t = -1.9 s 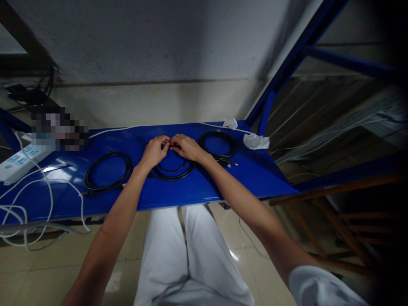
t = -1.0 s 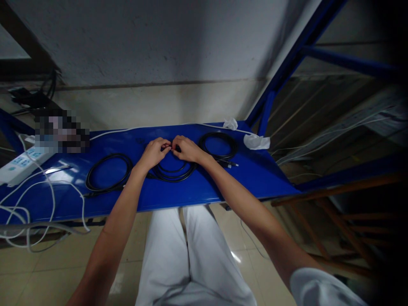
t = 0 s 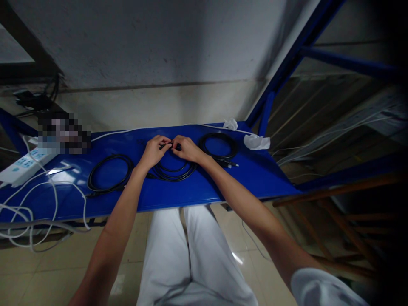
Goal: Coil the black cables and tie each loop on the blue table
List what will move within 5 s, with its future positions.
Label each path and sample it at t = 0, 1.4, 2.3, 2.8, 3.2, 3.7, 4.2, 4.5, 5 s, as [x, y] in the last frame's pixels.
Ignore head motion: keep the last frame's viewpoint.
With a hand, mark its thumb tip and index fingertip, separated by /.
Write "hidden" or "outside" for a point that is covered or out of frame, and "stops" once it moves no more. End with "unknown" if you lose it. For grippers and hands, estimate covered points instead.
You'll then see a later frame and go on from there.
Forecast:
right hand: [174, 149]/[174, 149] [174, 146]/[172, 144] [173, 147]/[171, 144] [173, 140]/[171, 142] [173, 142]/[171, 144] stops

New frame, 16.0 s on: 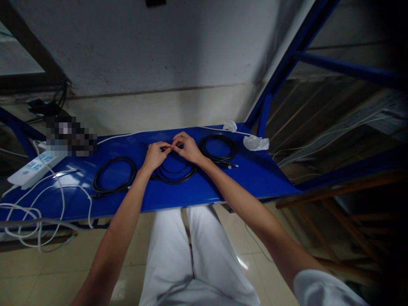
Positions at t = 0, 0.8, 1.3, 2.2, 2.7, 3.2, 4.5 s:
coiled black cable: [175, 166] [174, 166] [174, 167] [137, 158] [132, 175] [141, 178] [112, 176]
left hand: [172, 148]/[173, 147] [171, 148]/[173, 148] [174, 149]/[174, 149] [140, 135]/[137, 135] [140, 153]/[138, 153] [148, 155]/[147, 155] [121, 155]/[120, 153]
right hand: [172, 146]/[173, 147] [173, 145]/[172, 145] [180, 183]/[180, 174] [136, 178]/[141, 171] [134, 197]/[138, 185] [141, 200]/[144, 194] [110, 195]/[119, 183]

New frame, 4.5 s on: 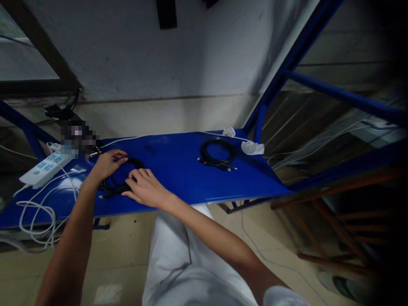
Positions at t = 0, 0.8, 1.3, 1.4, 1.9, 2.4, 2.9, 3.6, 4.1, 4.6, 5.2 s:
coiled black cable: [217, 152] [220, 153] [218, 135] [212, 132] [178, 167] [178, 166] [183, 167] stops
left hand: [129, 157]/[127, 155] [188, 152]/[192, 153] [183, 149]/[186, 148] [180, 145]/[182, 142] [152, 138]/[153, 136] [157, 147]/[157, 143] [155, 149]/[157, 146] [152, 148]/[156, 146] [175, 144]/[175, 142] [182, 147]/[179, 145] [179, 145]/[176, 143]
right hand: [122, 194]/[129, 183] [219, 163]/[219, 158] [220, 146]/[217, 143] [213, 147]/[209, 143] [181, 179]/[178, 179] [177, 161]/[176, 147] [185, 152]/[180, 151] [185, 153]/[181, 149] [179, 154]/[179, 148] stops

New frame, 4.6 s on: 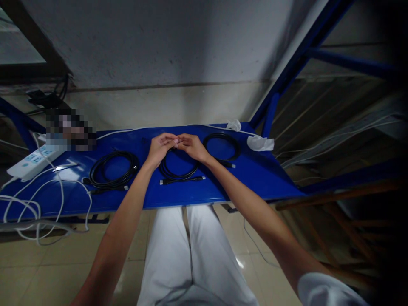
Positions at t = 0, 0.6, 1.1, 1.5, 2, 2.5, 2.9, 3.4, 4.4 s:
left hand: [180, 141]/[177, 138] [176, 138]/[174, 136] [176, 138]/[174, 135] [177, 138]/[176, 135] [170, 134]/[167, 131] [172, 138]/[172, 136] [172, 139]/[176, 138] [172, 143]/[176, 141] [175, 148]/[175, 146]
right hand: [174, 147]/[175, 141] [174, 146]/[174, 142] [177, 134]/[177, 141] [174, 147]/[176, 146] [174, 147]/[174, 150] [181, 137]/[182, 139] [176, 137]/[176, 134] [177, 147]/[175, 140] [179, 145]/[178, 140]

